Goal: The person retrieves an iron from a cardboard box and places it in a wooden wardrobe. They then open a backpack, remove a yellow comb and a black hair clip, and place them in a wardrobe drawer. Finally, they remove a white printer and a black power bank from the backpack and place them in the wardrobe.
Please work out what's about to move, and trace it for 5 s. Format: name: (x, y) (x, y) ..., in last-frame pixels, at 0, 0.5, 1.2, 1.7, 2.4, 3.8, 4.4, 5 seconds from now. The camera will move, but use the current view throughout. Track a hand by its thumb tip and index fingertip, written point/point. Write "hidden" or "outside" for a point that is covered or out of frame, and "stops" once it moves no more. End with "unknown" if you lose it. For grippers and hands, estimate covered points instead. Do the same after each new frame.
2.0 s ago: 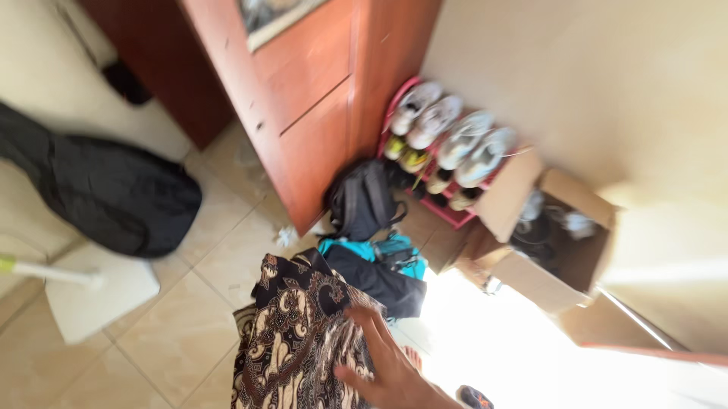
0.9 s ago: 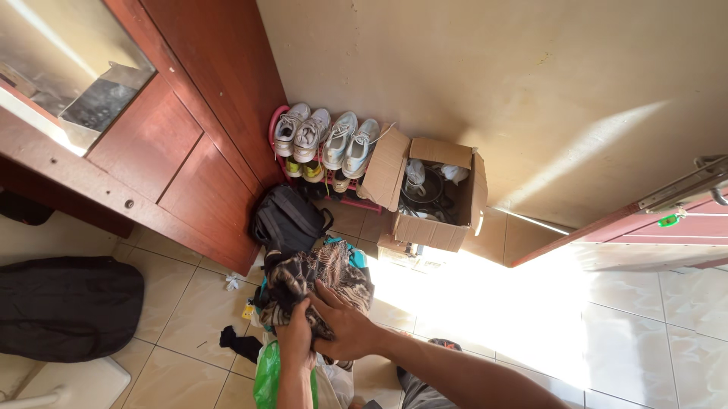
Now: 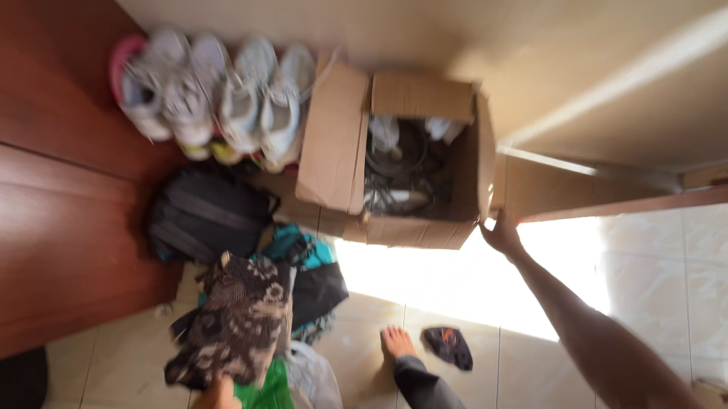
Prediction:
brown patterned batik cloth: (233, 324) (211, 244) stops
open cardboard box with kitchenware: (407, 161) (439, 167) (439, 157) (425, 160) (423, 163) (335, 32) stops
white clothes iron with cord: (396, 200) (396, 200) (396, 200) (396, 200) (396, 200) (385, 207) (374, 212) (352, 343)
left hand: (245, 347)/(236, 349) (379, 201)/(352, 170) (373, 205)/(362, 181) (367, 205)/(361, 194) (369, 202)/(369, 192) (375, 206)/(376, 196) (376, 200)/(379, 178) (341, 294)/(339, 272)
right hand: (476, 221)/(491, 208) (468, 217)/(469, 217) (468, 216)/(465, 216) (462, 226)/(457, 225) (406, 221)/(401, 212) (429, 190)/(444, 170) (398, 228)/(407, 225) (397, 257)/(419, 216)

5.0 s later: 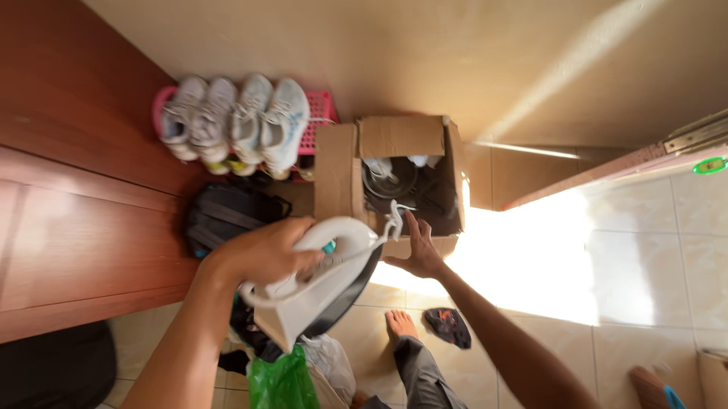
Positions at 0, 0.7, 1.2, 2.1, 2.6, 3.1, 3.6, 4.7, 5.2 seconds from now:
white clothes iron with cord: (318, 278) outside hidden hidden hidden outside outside outside outside
left hand: (320, 259)/(321, 248) outside unknown
right hand: (394, 253)/(407, 213) (108, 156)/(119, 137) unknown

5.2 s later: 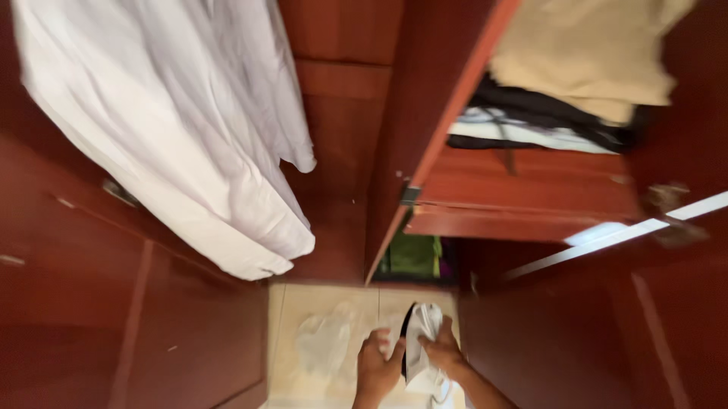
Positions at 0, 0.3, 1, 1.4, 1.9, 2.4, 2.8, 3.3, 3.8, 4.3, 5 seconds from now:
white clothes iron with cord: (424, 344) (415, 277) (421, 244) (412, 247) (382, 236) (382, 236) (382, 236) (382, 236) (382, 236) hidden hidden
left hand: (405, 340)/(391, 332) (416, 307)/(407, 296) (405, 304)/(396, 292) (404, 305)/(395, 293) (364, 276)/(347, 262) (321, 375)/(296, 352) (419, 405)/(393, 370) outside outside outside outside/(604, 403)
right hand: (420, 333)/(436, 314) (412, 269)/(426, 253) (406, 208)/(413, 194) (399, 228)/(404, 211) (397, 266)/(400, 254) (508, 316)/(499, 301) outside outside outside outside outside

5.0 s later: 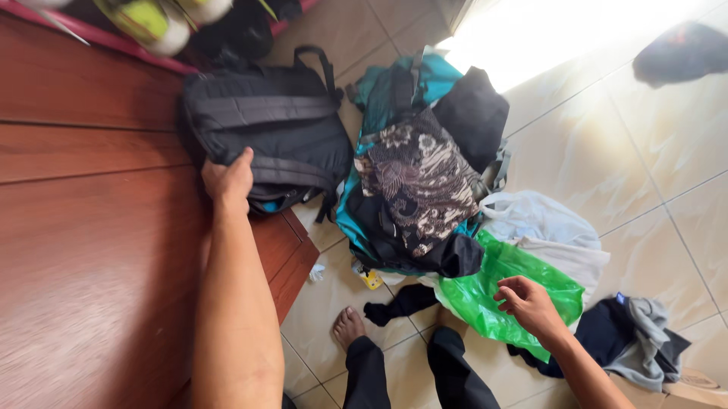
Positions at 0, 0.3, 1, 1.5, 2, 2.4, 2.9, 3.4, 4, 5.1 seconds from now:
black backpack with blue lining: (267, 134) (281, 135) (254, 232) outside (689, 408) (619, 390) (595, 376) (553, 343) (560, 345) (541, 328)
left hand: (248, 154)/(220, 156) (253, 151)/(235, 144) (267, 240)/(257, 235) outside outside (540, 350)/(550, 332) (596, 347)/(605, 342) (523, 258)/(512, 256) (509, 289)/(527, 277) (500, 304)/(521, 279)
right hand: (501, 288)/(496, 287) (479, 282)/(476, 281) (516, 359)/(505, 349) outside (648, 399)/(647, 378) outside/(654, 379) outside/(611, 395) outside/(600, 406) outside/(632, 405) (505, 287)/(507, 261)

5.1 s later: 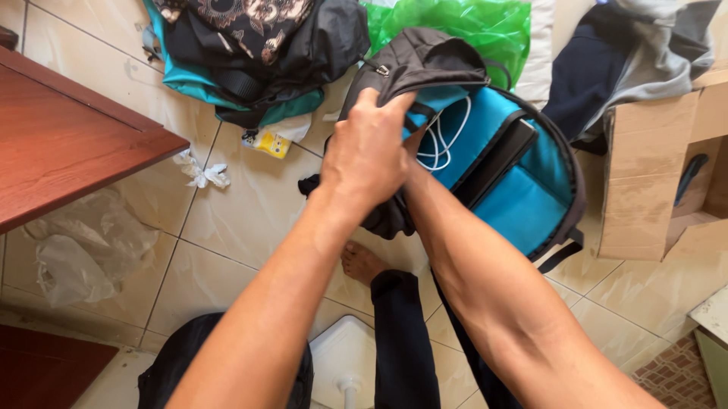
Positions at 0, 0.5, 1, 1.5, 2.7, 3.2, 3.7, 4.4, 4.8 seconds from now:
black backpack with blue lining: (461, 148) (450, 145) (439, 198) (407, 186) (359, 184) (360, 188) (360, 177) (359, 177) (349, 179)
small green headlamp with strap: hidden hidden (415, 188) (371, 210) hidden (331, 205) hidden hidden hidden
left hand: (397, 145)/(411, 90) (380, 142)/(404, 86) (354, 176)/(366, 137) (389, 195)/(375, 187) (346, 251)/(339, 220) (343, 201)/(329, 176) (352, 133)/(353, 114) (356, 111)/(357, 106) (350, 99)/(352, 112)
right hand: (408, 120)/(406, 84) (404, 109)/(412, 71) (437, 186)/(416, 185) (399, 224)/(381, 210) (377, 253)/(370, 249) (373, 237)/(366, 230) (372, 233)/(370, 222) (358, 221)/(356, 204) (347, 219)/(347, 202)

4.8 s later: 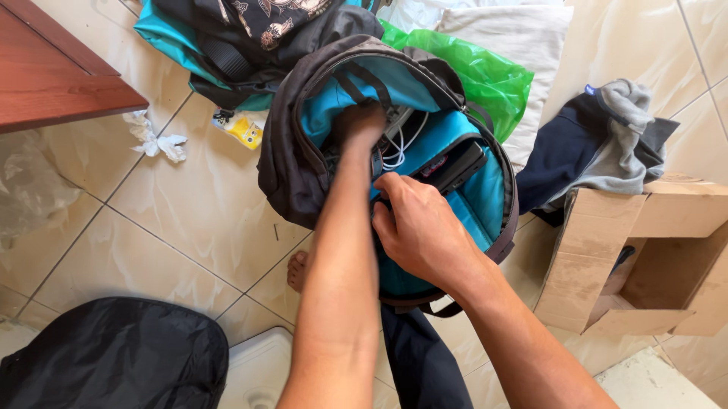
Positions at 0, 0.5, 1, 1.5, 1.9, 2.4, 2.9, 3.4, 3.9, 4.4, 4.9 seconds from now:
black backpack with blue lining: (389, 168) (390, 161) (383, 173) (375, 168) (378, 171) (407, 164) (423, 173) (436, 180) (416, 178) (493, 290) (493, 290)
yellow comb: hidden hidden hidden hidden (355, 203) (284, 75) (366, 93) (332, 72) (293, 78) (125, 245) hidden
grey keyboard with white cable: (395, 127) (395, 127) (374, 125) (372, 114) (369, 129) (359, 145) (364, 157) (371, 173) hidden hidden hidden
left hand: (371, 100)/(365, 113) (371, 109)/(366, 108) (376, 125)/(371, 105) (357, 117)/(361, 108) (360, 193)/(346, 186) (327, 114)/(282, 22) (353, 122)/(358, 75) (323, 113)/(325, 58) (311, 123)/(293, 51) (219, 372)/(102, 291) unknown
right hand: (379, 204)/(380, 188) (381, 194)/(388, 178) (383, 154)/(384, 145) (384, 118)/(392, 125) (397, 106)/(407, 100) (399, 121)/(380, 84) (370, 98)/(370, 82) (381, 106)/(381, 91) (425, 162)/(458, 125) unknown

